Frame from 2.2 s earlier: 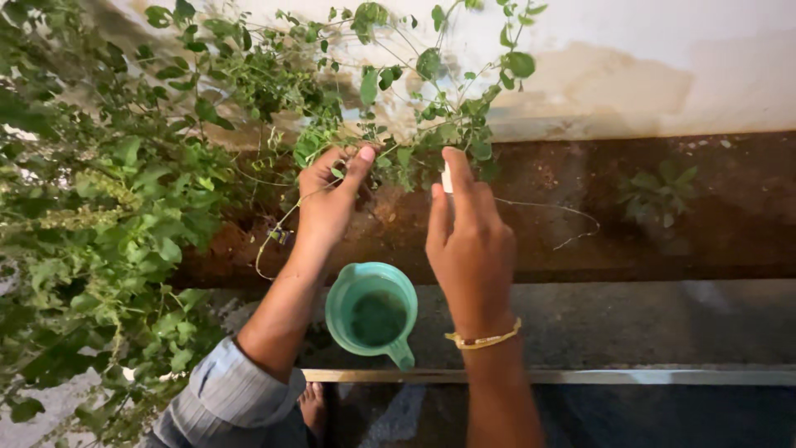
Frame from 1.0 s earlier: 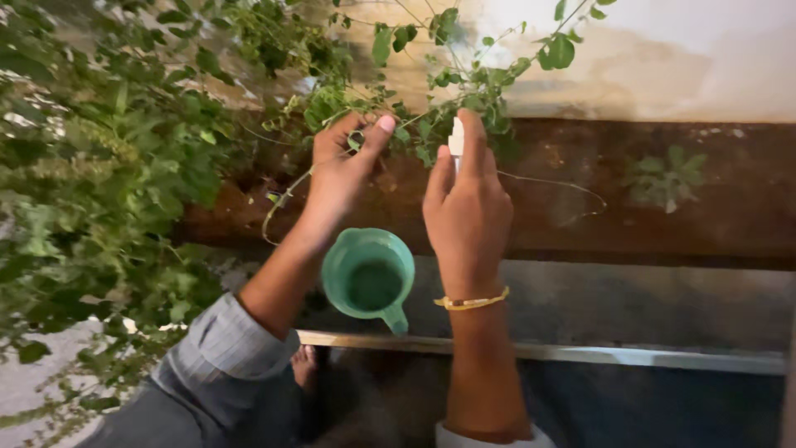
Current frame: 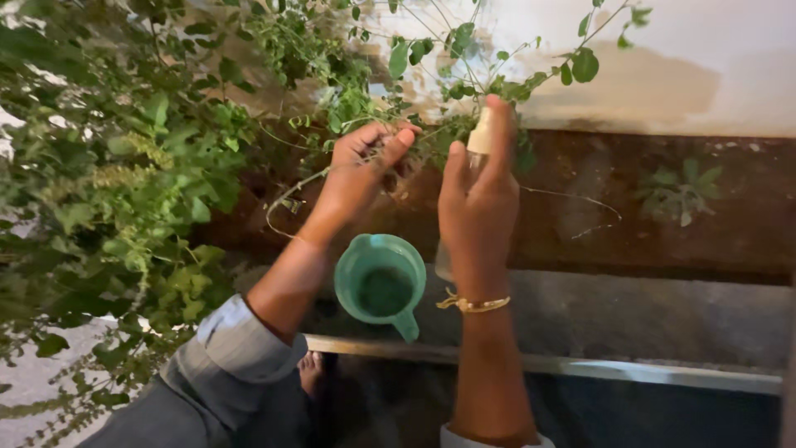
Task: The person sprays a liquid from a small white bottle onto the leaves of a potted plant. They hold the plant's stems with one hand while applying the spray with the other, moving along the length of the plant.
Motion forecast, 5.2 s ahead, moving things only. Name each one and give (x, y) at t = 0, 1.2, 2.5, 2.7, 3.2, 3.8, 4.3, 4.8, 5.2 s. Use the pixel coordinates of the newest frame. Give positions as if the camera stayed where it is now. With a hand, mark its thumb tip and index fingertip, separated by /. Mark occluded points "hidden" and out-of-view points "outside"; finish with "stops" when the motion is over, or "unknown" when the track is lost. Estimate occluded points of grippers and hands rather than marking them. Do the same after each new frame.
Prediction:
left hand: (406, 137)/(414, 137) (411, 148)/(402, 167) (405, 140)/(395, 158) (405, 138)/(395, 158) (409, 136)/(397, 156) (412, 134)/(403, 152) (418, 134)/(415, 147) (417, 133)/(419, 138) (409, 128)/(411, 140)
right hand: (457, 145)/(497, 97) (454, 143)/(479, 94) (456, 151)/(474, 110) (459, 143)/(479, 107) (463, 140)/(482, 95) (466, 138)/(503, 90) (451, 151)/(478, 110) (465, 141)/(493, 102) (466, 139)/(497, 97)

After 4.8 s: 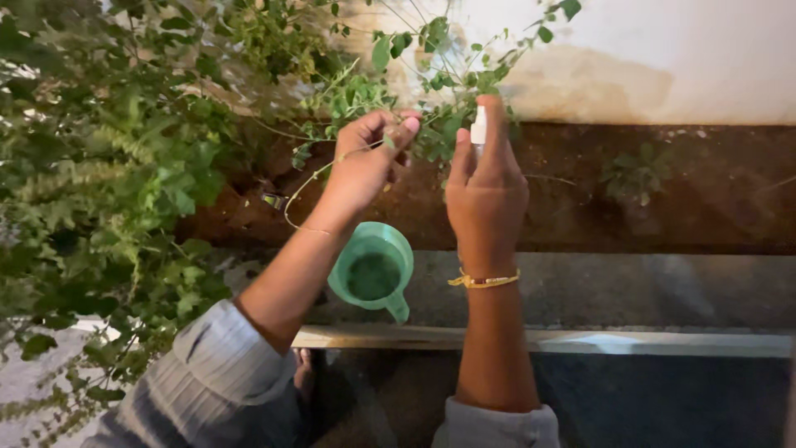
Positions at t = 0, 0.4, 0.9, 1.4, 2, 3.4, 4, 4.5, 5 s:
small spray bottle with white nozzle: (479, 143) (480, 139) (482, 136) (483, 135) (484, 135) (483, 134) (490, 125) (477, 137) (481, 126)
left hand: (413, 126)/(415, 131) (406, 122)/(408, 133) (409, 123)/(416, 125) (409, 123)/(409, 138) (407, 128)/(405, 144) (410, 128)/(413, 130) (405, 124)/(410, 125) stops
right hand: (463, 131)/(488, 92) (463, 128)/(492, 88) (464, 124)/(494, 80) (466, 122)/(502, 75) (466, 120)/(494, 77) (466, 120)/(491, 86) (480, 123)/(512, 67) (474, 119)/(502, 74) (472, 114)/(496, 71)

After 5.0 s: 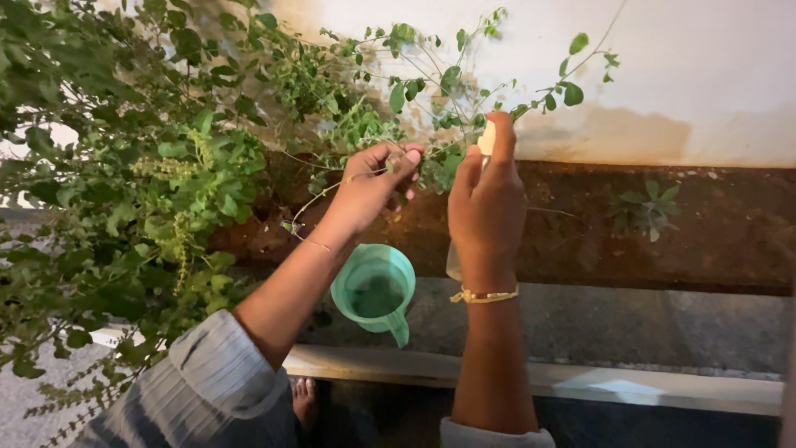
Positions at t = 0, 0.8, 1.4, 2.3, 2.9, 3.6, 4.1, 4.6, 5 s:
small spray bottle with white nozzle: (484, 159) (481, 157) (478, 160) (493, 145) (485, 148) (484, 150) (473, 157) stops
left hand: (414, 158)/(419, 159) (411, 159)/(417, 160) (413, 162)/(419, 164) (413, 160)/(415, 166) (410, 160)/(407, 171) stops
right hand: (475, 149)/(496, 112) (467, 144)/(491, 108) (458, 148)/(494, 108) (479, 137)/(520, 89) (476, 148)/(503, 95) (470, 144)/(498, 99) (461, 153)/(480, 110) stops

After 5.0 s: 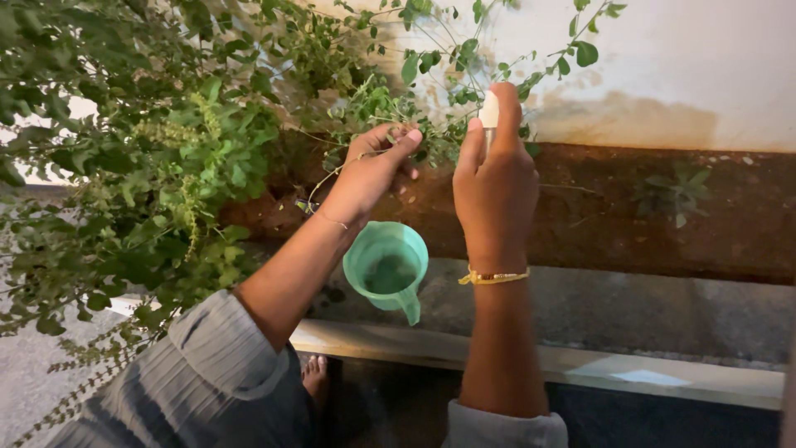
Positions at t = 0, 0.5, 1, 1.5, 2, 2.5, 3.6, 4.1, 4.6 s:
small spray bottle with white nozzle: (489, 131) (479, 133) (482, 133) (480, 136) (494, 127) (487, 134) (503, 138) (487, 144) (490, 144)
left hand: (416, 135)/(419, 141) (418, 132)/(421, 132) (418, 133)/(421, 135) (418, 134)/(422, 139) (416, 134)/(420, 137) (415, 130)/(418, 123) stops
right hand: (475, 121)/(501, 79) (465, 124)/(492, 79) (469, 125)/(490, 85) (458, 122)/(487, 91) (481, 112)/(504, 75) (473, 118)/(490, 87) (486, 131)/(505, 105) (474, 136)/(493, 104) (473, 141)/(497, 110)

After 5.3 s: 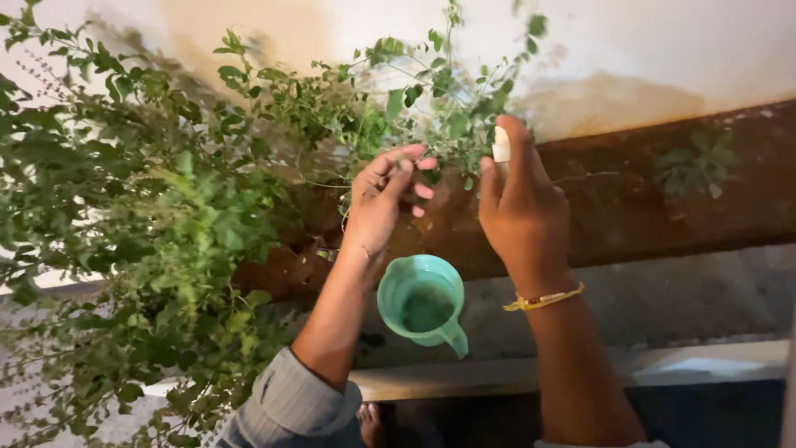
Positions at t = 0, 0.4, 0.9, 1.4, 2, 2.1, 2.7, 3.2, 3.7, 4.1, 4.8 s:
small spray bottle with white nozzle: (502, 159) (505, 155) (498, 151) (497, 152) (483, 148) (487, 151) (522, 121) (534, 126) (540, 117) (584, 108) (576, 107)
thin leafy vine stems: (410, 151) (418, 146) (426, 143) (429, 146) (454, 126) (449, 133) (450, 129) (482, 116) (483, 110) (505, 109) (497, 112)
left hand: (409, 160)/(420, 147) (416, 167)/(417, 143) (451, 195)/(429, 136) (432, 170)/(416, 138) (474, 187)/(452, 113) (465, 184)/(456, 129) (457, 197)/(402, 109) (513, 161)/(458, 78) (498, 133)/(478, 109) (508, 173)/(514, 56) (508, 131)/(501, 123)
right hand: (485, 160)/(504, 117) (483, 154)/(508, 111) (484, 168)/(502, 105) (478, 164)/(501, 95) (468, 183)/(490, 97) (488, 175)/(488, 92) (514, 141)/(538, 61) (523, 139)/(543, 75) (524, 144)/(556, 73) (563, 108)/(613, 44) (535, 115)/(600, 54)

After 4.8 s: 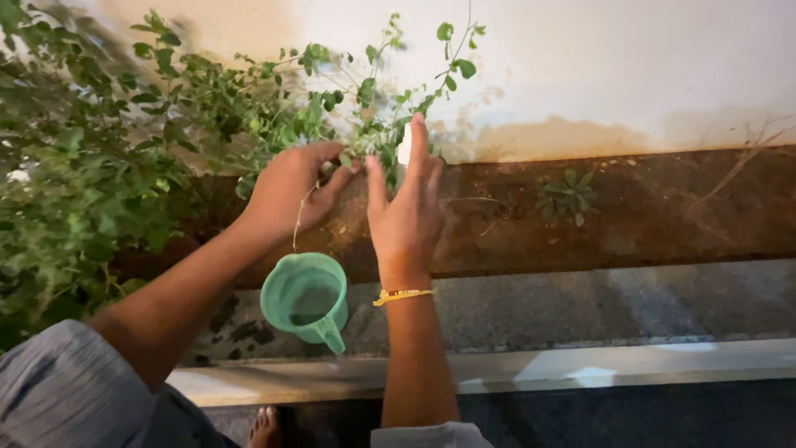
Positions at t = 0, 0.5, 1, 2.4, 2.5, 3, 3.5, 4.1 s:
small spray bottle with white nozzle: (404, 161) (399, 166) (391, 164) (377, 164) stops
thin leafy vine stems: (345, 154) (318, 144) (318, 146) (318, 161) (320, 159) (315, 157) (318, 166) (311, 165)
left hand: (352, 172)/(350, 165) (323, 153)/(318, 135) (324, 160)/(321, 146) (328, 177)/(316, 167) (326, 174)/(318, 162) (323, 172)/(322, 159) (326, 181)/(319, 173) (320, 176)/(316, 164)
right hand: (372, 162)/(421, 119) (387, 165)/(409, 124) (382, 162)/(400, 118) (364, 164)/(379, 121) (364, 163)/(376, 124) (363, 160)/(378, 122) (358, 170)/(379, 125) (372, 169)/(380, 125)

